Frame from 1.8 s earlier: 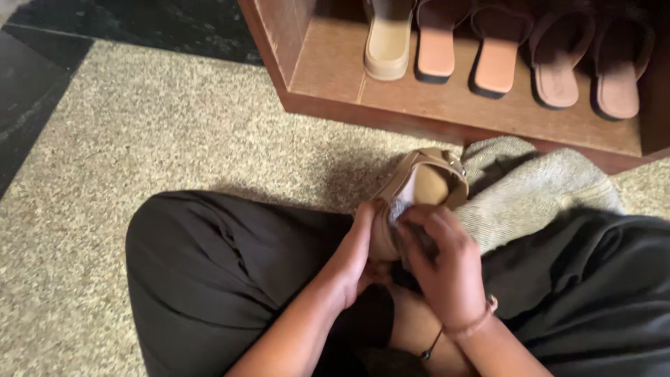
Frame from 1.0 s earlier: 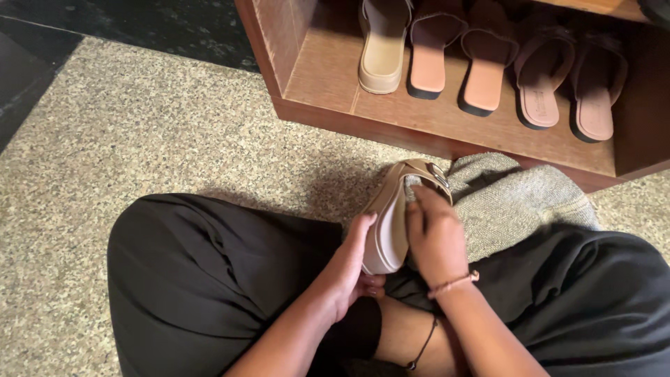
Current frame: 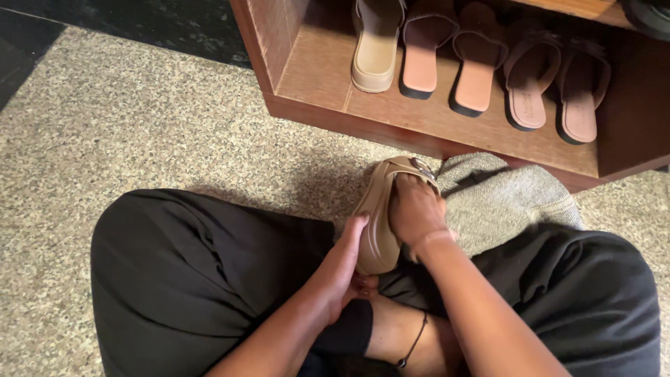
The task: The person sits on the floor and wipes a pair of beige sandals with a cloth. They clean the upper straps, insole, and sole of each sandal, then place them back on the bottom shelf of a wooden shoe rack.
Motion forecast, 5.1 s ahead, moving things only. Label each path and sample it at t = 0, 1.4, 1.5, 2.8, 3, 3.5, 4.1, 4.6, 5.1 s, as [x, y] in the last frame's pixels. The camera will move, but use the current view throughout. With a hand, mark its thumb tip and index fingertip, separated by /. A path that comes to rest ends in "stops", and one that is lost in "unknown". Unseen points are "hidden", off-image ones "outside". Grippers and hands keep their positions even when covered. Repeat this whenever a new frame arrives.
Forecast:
beige buckle sandal: [383, 212] [398, 218] [397, 217] [385, 207] [387, 208] [383, 207] [376, 206] [378, 211] [383, 205]
left hand: [362, 217]/[377, 250] [389, 235]/[389, 239] [388, 236]/[388, 240] [373, 225]/[379, 237] [372, 226]/[375, 232] [371, 224]/[380, 244] [362, 221]/[373, 256] stops
right hand: [398, 197]/[398, 179] [412, 222]/[415, 217] [407, 221]/[414, 220] [399, 184]/[404, 183] [404, 208]/[406, 197] [397, 188]/[395, 190] [390, 189]/[389, 186] [395, 223]/[385, 202] [399, 256]/[389, 223]

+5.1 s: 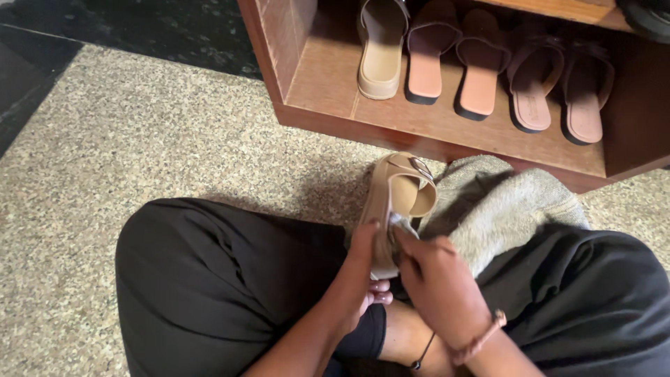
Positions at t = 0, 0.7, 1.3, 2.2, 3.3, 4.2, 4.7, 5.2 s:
beige buckle sandal: [390, 209] [393, 211] [403, 212] [398, 214] [405, 232] [398, 252] [369, 208] [346, 207]
grey knitted cloth: [492, 207] [492, 208] [499, 206] [509, 201] [506, 208] [495, 213] [478, 215] [474, 219]
left hand: [372, 227]/[384, 258] [389, 232]/[383, 231] [417, 250]/[387, 224] [412, 252]/[386, 230] [425, 281]/[391, 223] [365, 252]/[406, 213] [364, 218]/[348, 167] [280, 190]/[316, 180]
right hand: [408, 259]/[397, 227] [412, 253]/[402, 230] [434, 244]/[416, 207] [413, 180]/[414, 172] [453, 269]/[434, 213] [463, 278]/[441, 232] [403, 246]/[395, 199] [359, 252]/[352, 210]

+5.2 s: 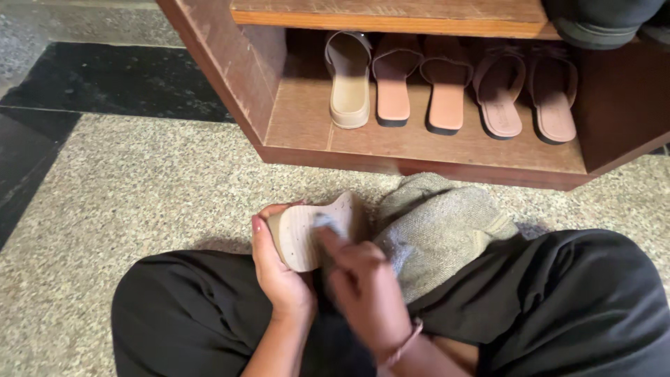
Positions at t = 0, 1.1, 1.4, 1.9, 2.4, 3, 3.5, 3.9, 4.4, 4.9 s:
beige buckle sandal: [316, 232] [302, 235] [312, 236] [301, 241] [313, 233] [304, 233] [298, 231] stops
grey knitted cloth: [438, 230] [427, 226] [428, 226] [426, 229] [417, 229] [428, 230] [417, 226] [419, 230] [414, 229] [421, 231]
left hand: [250, 225]/[285, 211] [232, 227]/[281, 212] [243, 226]/[277, 213] [247, 228]/[277, 214] [246, 225]/[274, 211] [228, 221]/[258, 202] [226, 219]/[252, 205] [232, 218]/[258, 207] stops
right hand: [333, 275]/[321, 236] [331, 280]/[318, 245] [353, 264]/[343, 226] [330, 267]/[310, 227] [317, 285]/[297, 245] [352, 276]/[355, 229] [345, 285]/[328, 245] [331, 302]/[313, 260] [331, 301]/[314, 256] [328, 271]/[312, 235]

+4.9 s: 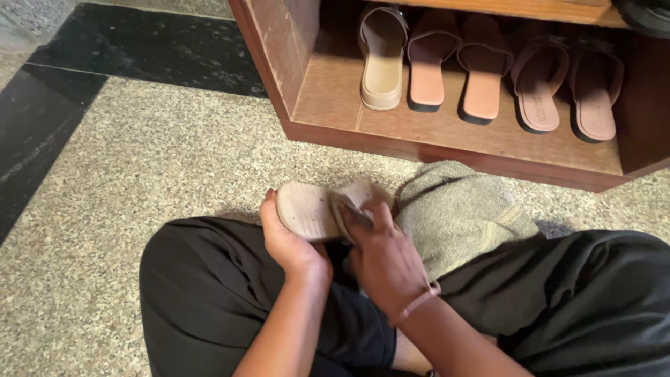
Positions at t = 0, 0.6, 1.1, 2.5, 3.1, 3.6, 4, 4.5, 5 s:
beige buckle sandal: [330, 209] [334, 208] [336, 209] [342, 205] [343, 209] [341, 212] stops
left hand: [267, 195]/[288, 185] [268, 191]/[291, 179] [269, 192]/[290, 178] [285, 189]/[305, 177] [289, 194]/[307, 184] [286, 197]/[304, 186] [290, 198]/[308, 185] [284, 192]/[303, 181] [282, 192]/[303, 183]
right hand: [358, 252]/[344, 214] [374, 259]/[366, 202] [387, 284]/[379, 248] [362, 244]/[362, 228] [364, 240]/[363, 224] [359, 237]/[358, 224] [363, 276]/[357, 256] [399, 298]/[407, 294] [371, 256]/[371, 241]

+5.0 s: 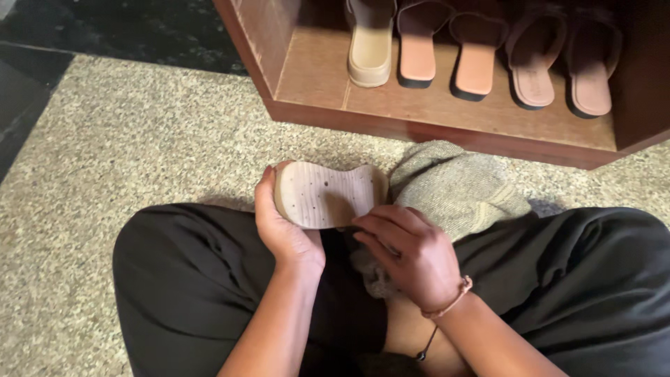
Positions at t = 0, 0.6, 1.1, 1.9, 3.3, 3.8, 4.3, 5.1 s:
grey knitted cloth: [448, 197] [451, 194] [450, 194] [449, 192] [447, 202] [450, 203] [445, 206] [470, 192]
right hand: [358, 238]/[359, 222] [350, 232]/[351, 221] [355, 234]/[350, 226] [350, 231]/[350, 221] [446, 235]/[422, 243] [442, 229]/[428, 242] [474, 203]/[460, 224] [567, 154]/[547, 169]

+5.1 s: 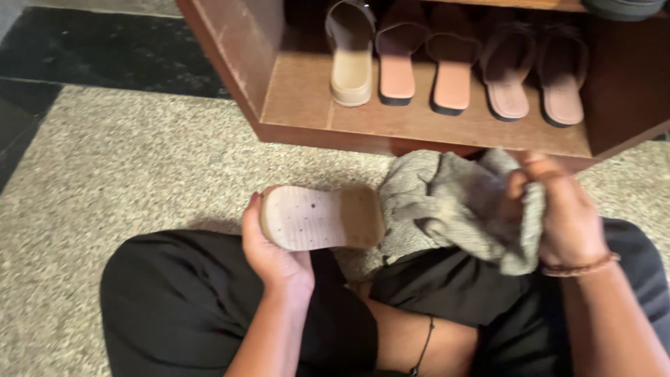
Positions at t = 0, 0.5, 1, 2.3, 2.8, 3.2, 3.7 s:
grey knitted cloth: [452, 207] [451, 215] [459, 213] [464, 200] [454, 205] stops
right hand: [540, 169]/[523, 183] [512, 220]/[503, 226] [519, 226]/[506, 231] [410, 218]/[409, 200] [393, 227]/[389, 212] [356, 211]/[356, 198] [365, 202]/[364, 192]

